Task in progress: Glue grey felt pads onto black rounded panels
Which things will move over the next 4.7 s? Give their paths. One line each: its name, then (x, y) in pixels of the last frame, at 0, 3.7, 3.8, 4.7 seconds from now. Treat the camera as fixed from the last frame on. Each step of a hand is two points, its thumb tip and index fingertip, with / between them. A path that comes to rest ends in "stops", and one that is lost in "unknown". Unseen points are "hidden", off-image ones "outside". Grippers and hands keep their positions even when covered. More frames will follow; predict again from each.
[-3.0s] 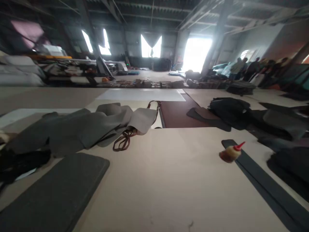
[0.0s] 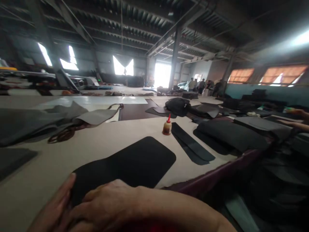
black rounded panel: (127, 169) hidden (116, 157) (81, 186)
glue bottle with red nozzle: (167, 128) (151, 136) (151, 137) (147, 148)
right hand: outside/(67, 230) (151, 142)/(153, 135) (150, 143)/(154, 136) (147, 146)/(147, 146)

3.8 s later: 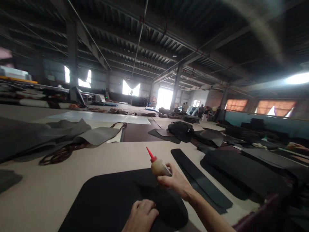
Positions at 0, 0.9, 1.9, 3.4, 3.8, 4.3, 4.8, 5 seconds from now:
black rounded panel: (124, 201) (129, 208) stops
glue bottle with red nozzle: (159, 168) (150, 189) (108, 222) outside outside outside (69, 224) (79, 207)
left hand: (155, 222)/(157, 215) (161, 227)/(156, 214) (165, 231)/(161, 218) (165, 229)/(162, 216) (166, 230)/(163, 208) (167, 230)/(162, 213) (166, 230)/(162, 216) (166, 229)/(161, 217)
right hand: (160, 178)/(163, 169) (159, 185)/(156, 183) (121, 218)/(128, 196) (98, 229)/(101, 212) (94, 221)/(97, 206) (93, 223)/(96, 210) (92, 209)/(95, 198) (96, 197)/(99, 187)

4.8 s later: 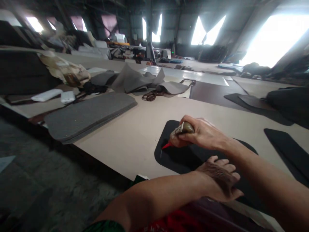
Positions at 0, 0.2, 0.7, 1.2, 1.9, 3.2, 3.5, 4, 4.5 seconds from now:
glue bottle with red nozzle: (179, 136) (181, 129) (184, 116) (192, 113) (246, 128) outside outside outside outside
left hand: (246, 194)/(237, 179) (246, 194)/(236, 180) (248, 194)/(239, 177) (247, 195)/(240, 176) (247, 194)/(243, 178) (247, 193)/(246, 178) (247, 193)/(246, 178) (247, 193)/(243, 177) (247, 193)/(241, 178)
right hand: (182, 135)/(183, 129) (182, 129)/(185, 124) (185, 115)/(188, 110) (194, 112)/(196, 108) (248, 127)/(254, 123) outside outside outside outside

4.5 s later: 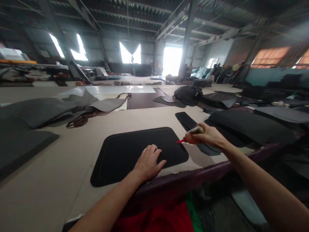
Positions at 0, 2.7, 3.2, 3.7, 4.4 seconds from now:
glue bottle with red nozzle: (194, 135) (202, 149) (198, 149) (195, 149) (156, 150)
right hand: (195, 135)/(196, 132) (205, 149)/(206, 145) unknown

